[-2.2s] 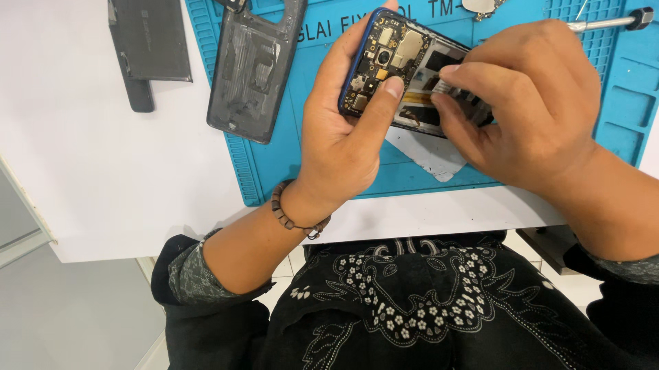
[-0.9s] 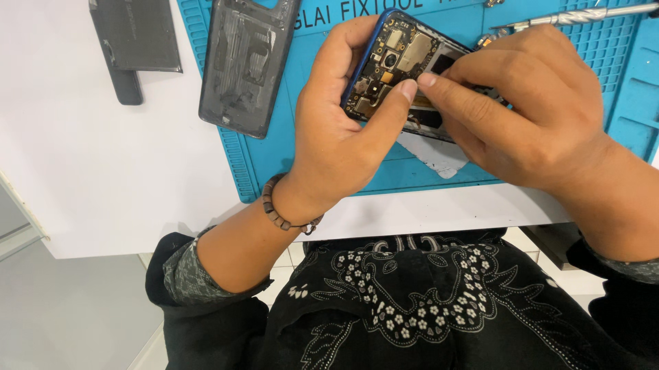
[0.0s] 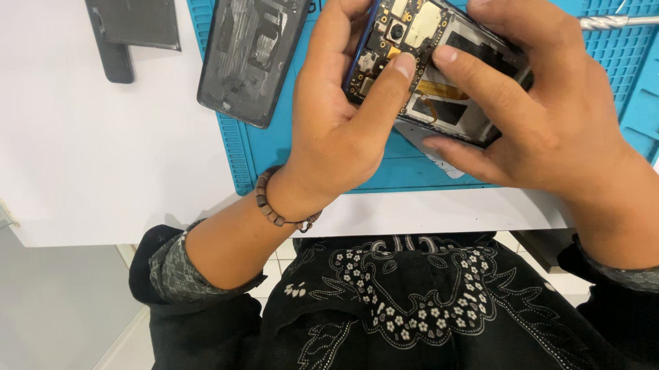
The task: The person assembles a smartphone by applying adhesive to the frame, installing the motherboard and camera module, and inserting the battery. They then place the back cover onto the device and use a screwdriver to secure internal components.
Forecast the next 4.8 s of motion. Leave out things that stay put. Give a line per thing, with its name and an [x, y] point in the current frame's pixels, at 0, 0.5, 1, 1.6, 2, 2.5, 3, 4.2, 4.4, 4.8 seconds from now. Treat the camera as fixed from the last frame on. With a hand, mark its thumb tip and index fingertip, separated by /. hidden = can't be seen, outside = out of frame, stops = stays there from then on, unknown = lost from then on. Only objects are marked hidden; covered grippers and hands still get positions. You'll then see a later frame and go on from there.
black camera module: hidden hidden hidden hidden hidden hidden [516, 38] [496, 63] [483, 67] [476, 66]
left hand: [404, 57]/[396, 2] [401, 59]/[401, 24] [407, 72]/[399, 12] [399, 48]/outside [385, 50]/outside [454, 99]/outside [404, 51]/outside [450, 93]/outside [448, 94]/[454, 1] [450, 89]/[451, 5]
right hand: [425, 137]/[448, 52] [430, 126]/[447, 54] [423, 127]/[441, 61] [427, 140]/[501, 6] [458, 102]/[479, 60] [472, 77]/[516, 110] [518, 50]/[560, 4] [512, 63]/[523, 39] [499, 63]/[513, 43] [493, 58]/[506, 47]

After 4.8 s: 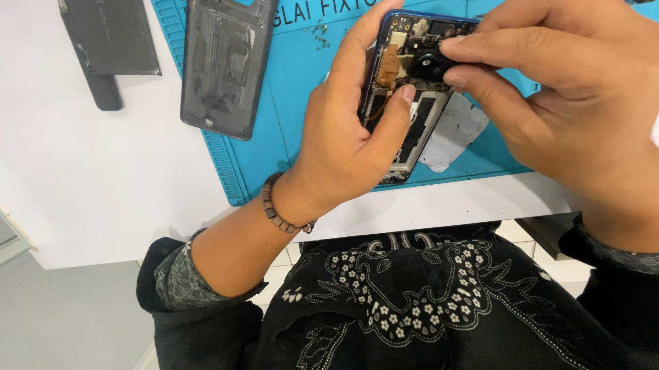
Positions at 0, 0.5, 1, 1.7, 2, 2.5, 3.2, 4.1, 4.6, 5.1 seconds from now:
black camera module: [429, 65] [424, 60] [415, 61] [412, 63] [413, 72] [430, 70] [435, 73] [393, 27] [395, 28] [397, 15]
left hand: [406, 89]/[395, 10] [403, 85]/[399, 13] [395, 87]/[390, 25] [404, 87]/[380, 25] [404, 98]/[384, 37] [413, 99]/[396, 24] [416, 107]/[402, 34] [396, 99]/[337, 7] [405, 111]/[343, 14] [391, 92]/outside
right hand: [445, 56]/[454, 45] [441, 49]/[452, 44] [432, 77]/[446, 53] [435, 93]/[468, 18] [426, 103]/[458, 25] [442, 94]/[469, 25] [442, 95]/[468, 29] [393, 137]/[424, 35] [392, 121]/[415, 43] [463, 76]/[492, 7]

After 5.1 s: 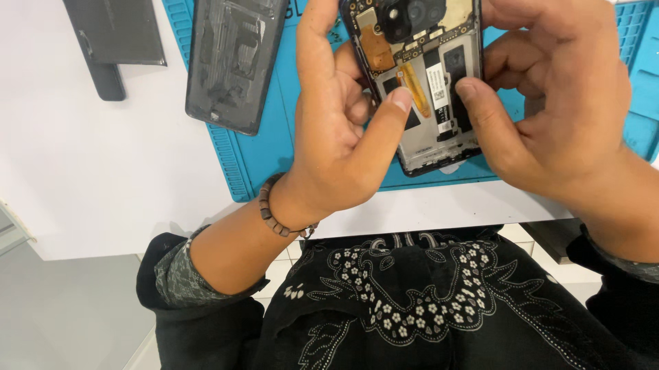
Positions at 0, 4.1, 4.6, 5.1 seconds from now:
black camera module: [410, 14] hidden hidden outside
black phone battery: [118, 29] hidden outside outside
right hand: [475, 79]/[508, 9] [193, 44]/[224, 3] outside outside

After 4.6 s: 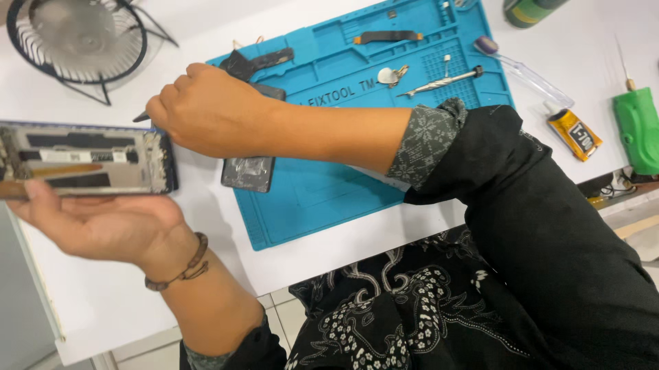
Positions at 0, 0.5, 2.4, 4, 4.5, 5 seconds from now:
black camera module: hidden [78, 173] [299, 185] stops
black phone battery: [144, 116] [339, 94] [325, 151] stops
yellow glue tube: [575, 134] [575, 134] [468, 164] [386, 143] [423, 133] [365, 172]
white glue cap: [551, 107] [551, 107] [457, 156] [291, 213] [337, 221] [348, 219]
left hand: [32, 192]/outside [103, 216]/[98, 169] [386, 227]/[367, 202] [294, 210]/[291, 210] [333, 223]/[327, 219] [350, 224]/[339, 224]
right hand: [187, 111]/[182, 119] [371, 93]/[374, 82] [492, 167]/[474, 158] [401, 148]/[397, 126] [426, 135]/[430, 123] [378, 179]/[376, 160]

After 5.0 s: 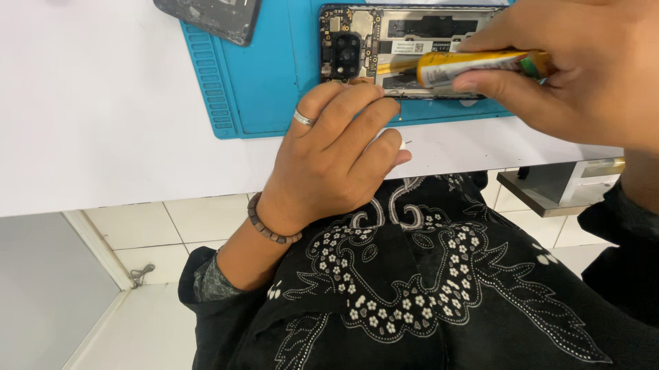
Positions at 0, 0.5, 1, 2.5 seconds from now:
yellow glue tube: [476, 68] [477, 76] [521, 72] [505, 126]
white glue cap: [389, 134] [404, 156] [399, 155] [406, 151]
left hand: [413, 154]/[385, 143] [414, 166]/[387, 155] [407, 166]/[382, 154] [409, 157]/[412, 144]
right hand: [460, 83]/[467, 48] [465, 85]/[470, 58] [510, 82]/[508, 53] [521, 132]/[488, 108]

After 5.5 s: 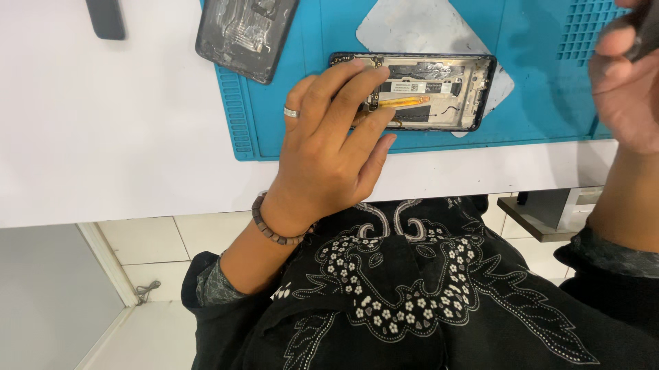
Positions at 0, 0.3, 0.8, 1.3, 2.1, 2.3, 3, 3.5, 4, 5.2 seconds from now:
black camera module: [359, 83] [359, 83] [359, 83] [359, 83] [359, 83] [359, 83] outside outside [519, 28] [510, 28]
black phone battery: [645, 29] [605, 33] [456, 79] [439, 87] [431, 90] [428, 90] [456, 32] [479, 81] [486, 98] [482, 108]
left hand: [394, 130]/[387, 115] [397, 127]/[386, 120] [388, 128]/[382, 135] [399, 134]/[387, 130] [393, 138]/[383, 131] [380, 129]/[377, 109] [432, 47]/outside [455, 96]/outside [461, 112]/[457, 23] [455, 104]/[452, 14]
right hand: outside/[657, 6] [647, 31]/[573, 13] [455, 118]/[474, 58] [443, 117]/[444, 75] [423, 140]/[441, 64] [422, 132]/[444, 45] [472, 67]/outside [520, 66]/[504, 17] [490, 69]/[503, 31] [487, 74]/[504, 34]

